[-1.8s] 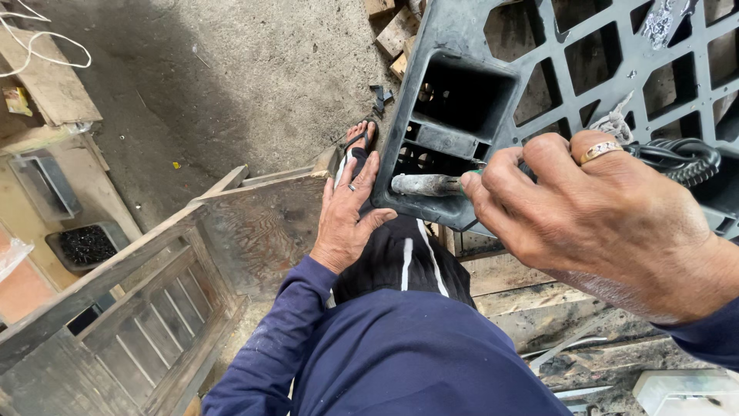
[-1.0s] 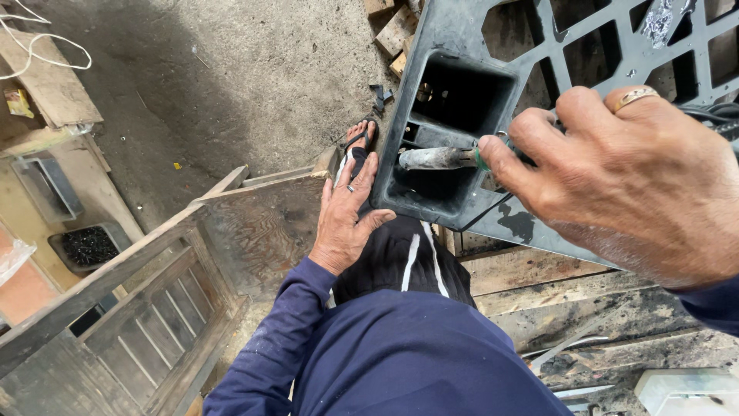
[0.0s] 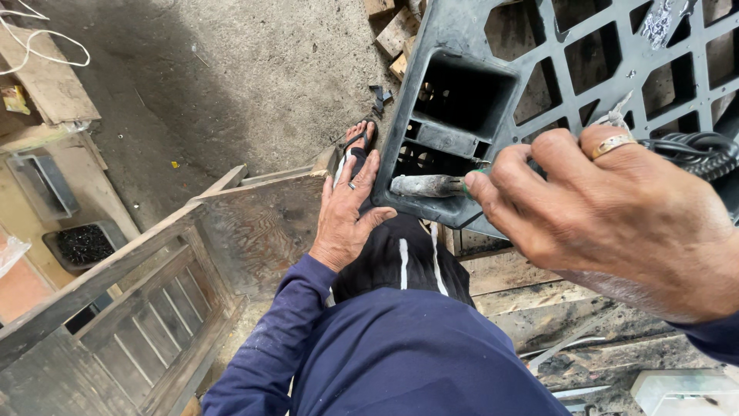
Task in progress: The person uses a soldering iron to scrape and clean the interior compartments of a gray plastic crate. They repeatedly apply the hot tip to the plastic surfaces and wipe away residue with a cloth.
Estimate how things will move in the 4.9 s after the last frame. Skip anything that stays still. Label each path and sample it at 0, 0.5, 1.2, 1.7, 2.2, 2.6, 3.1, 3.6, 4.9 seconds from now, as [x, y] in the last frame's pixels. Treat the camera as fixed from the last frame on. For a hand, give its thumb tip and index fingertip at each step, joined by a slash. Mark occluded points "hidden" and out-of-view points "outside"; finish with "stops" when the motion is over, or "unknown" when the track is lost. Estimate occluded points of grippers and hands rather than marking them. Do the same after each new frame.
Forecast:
soldering iron with green and black handle: [491, 183] [497, 193] [521, 174] [507, 184] [507, 169] [498, 182] [567, 188] [502, 204] [519, 293]
left hand: [397, 214]/[377, 156] [396, 215]/[377, 157] [395, 215]/[375, 155] [396, 214]/[374, 157] [396, 214]/[374, 156] [395, 214]/[374, 157] [397, 206]/[369, 159] [391, 176]/[367, 167] [362, 161]/[352, 146]
right hand: [522, 185]/[508, 152] [523, 204]/[504, 166] [585, 196]/[538, 157] [540, 200]/[500, 159] [531, 180]/[506, 138] [517, 193]/[502, 151] [593, 216]/[582, 163] [493, 228]/[509, 191] [546, 314]/[521, 287]

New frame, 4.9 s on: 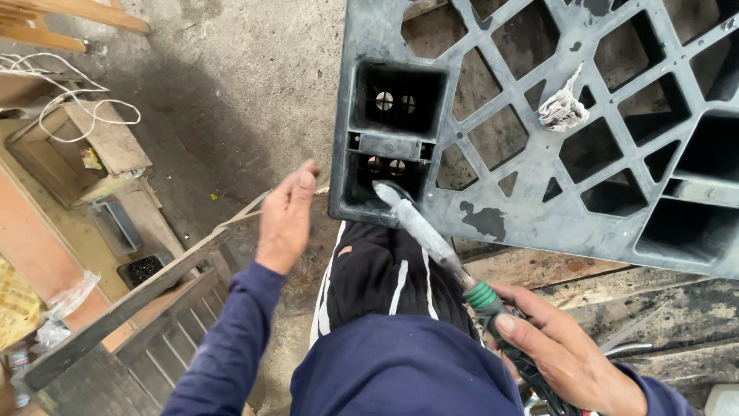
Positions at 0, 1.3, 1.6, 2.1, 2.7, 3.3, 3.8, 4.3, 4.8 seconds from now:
soldering iron with green and black handle: [480, 297] [410, 245] [409, 244] [407, 251] [408, 245] [402, 248] [499, 289] [510, 274] [508, 264]
left hand: [308, 177]/[311, 164] [328, 164]/[339, 190] [328, 164]/[341, 189] [330, 164]/[342, 188] [330, 160]/[342, 183] [331, 163]/[346, 174] [314, 183]/[338, 167] [371, 212]/[376, 214] [366, 210]/[375, 207]
right hand: [505, 319]/[486, 290] [435, 247]/[409, 266] [436, 252]/[406, 268] [434, 258]/[402, 271] [438, 251]/[403, 272] [431, 252]/[392, 271] [515, 310]/[508, 297] [510, 309]/[508, 263] [505, 295]/[508, 250]

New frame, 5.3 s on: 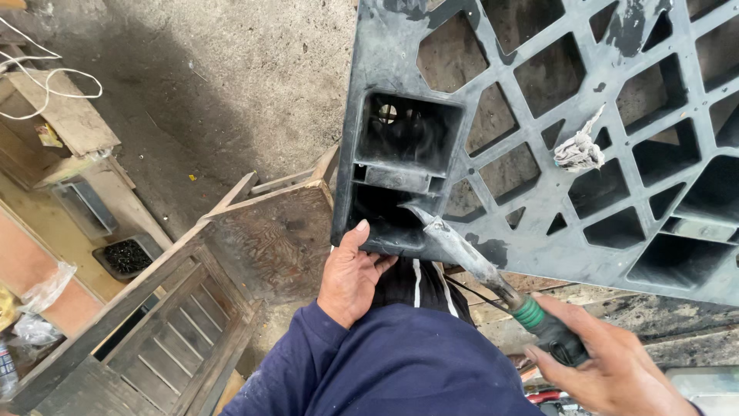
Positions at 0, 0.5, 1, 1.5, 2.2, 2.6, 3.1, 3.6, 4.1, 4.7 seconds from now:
soldering iron with green and black handle: [528, 311] [520, 283] [497, 261] [484, 252] [486, 251] [481, 250] [488, 251] [496, 261] stops
left hand: [360, 226]/[376, 224] [362, 234]/[368, 227] [369, 241]/[372, 230] [369, 240]/[370, 231] [369, 239]/[368, 230] [368, 239]/[368, 232] [363, 240]/[365, 228] [364, 238]/[367, 231] stops
right hand: [533, 355]/[535, 298] [545, 329]/[527, 266] [515, 303]/[501, 250] [507, 294]/[490, 242] [505, 289]/[493, 239] [506, 287]/[492, 241] [515, 285]/[504, 241] [519, 292]/[507, 247] [509, 295]/[508, 252] [512, 294]/[510, 250]

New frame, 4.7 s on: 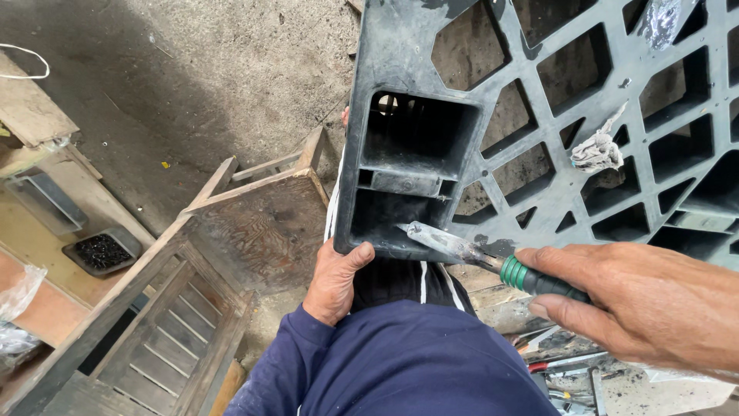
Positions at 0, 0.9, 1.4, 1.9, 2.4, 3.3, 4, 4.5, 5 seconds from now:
soldering iron with green and black handle: [514, 273] [522, 278] [516, 276] [527, 287] [514, 291] [513, 288] [532, 276] [524, 288] [524, 283]
left hand: [369, 246]/[368, 236] [370, 246]/[370, 225] [371, 245]/[370, 222] [373, 249]/[352, 214] [376, 252]/[354, 217] [332, 212]/[333, 166] [342, 186]/[342, 150] stops
right hand: [535, 307]/[526, 255] [550, 308]/[525, 258] [533, 311]/[522, 264] [553, 327]/[523, 265] [545, 334]/[516, 270] [532, 322]/[506, 259] [551, 311]/[523, 253] [544, 319]/[508, 261] [543, 316]/[511, 258]

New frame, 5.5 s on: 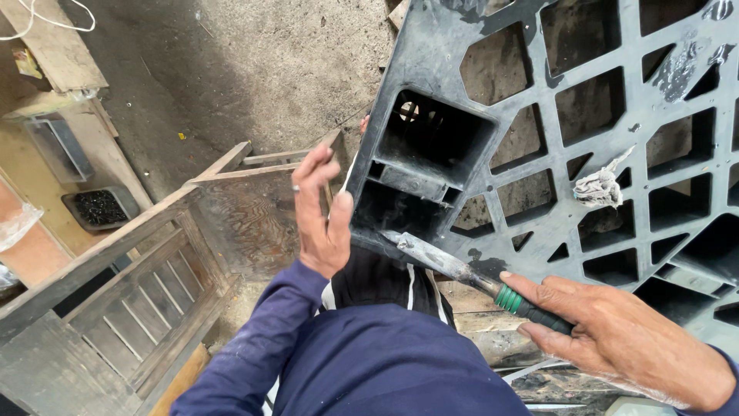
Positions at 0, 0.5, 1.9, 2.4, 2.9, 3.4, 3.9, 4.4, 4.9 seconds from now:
soldering iron with green and black handle: [509, 299] [509, 301] [501, 289] [498, 291] [498, 291] [499, 290] [505, 293] [498, 293] [490, 304]
left hand: [348, 197]/[337, 166] [371, 255]/[370, 229] [360, 254]/[367, 246] [372, 247]/[373, 234] [369, 237]/[375, 225] [369, 265]/[354, 231] [368, 254]/[346, 213] [370, 252]/[343, 208] [370, 254]/[342, 204]
right hand: [531, 336]/[505, 274] [524, 337]/[501, 275] [523, 328]/[496, 262] [522, 329]/[495, 267] [528, 332]/[498, 270] [522, 332]/[495, 268] [530, 333]/[504, 265] [522, 331]/[494, 265] [509, 343]/[493, 279]

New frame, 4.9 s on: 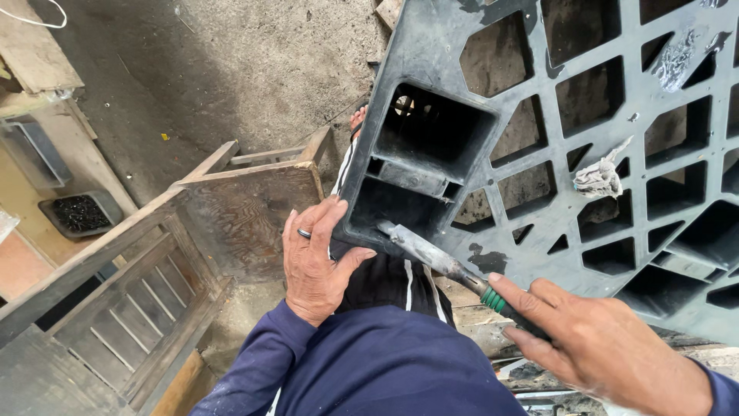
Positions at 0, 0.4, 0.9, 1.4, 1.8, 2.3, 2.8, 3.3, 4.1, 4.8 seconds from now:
soldering iron with green and black handle: [494, 299] [505, 298] [495, 291] [497, 274] [506, 266] [509, 264] [504, 263] [500, 258] [497, 254] [494, 254]
right hand: [515, 338]/[496, 274] [517, 324]/[503, 277] [504, 297]/[488, 275] [510, 294]/[502, 276] [517, 268]/[508, 257] [519, 264]/[508, 265] [515, 258]/[502, 272] [515, 255]/[526, 279] [523, 255]/[542, 282] [501, 252]/[525, 284]

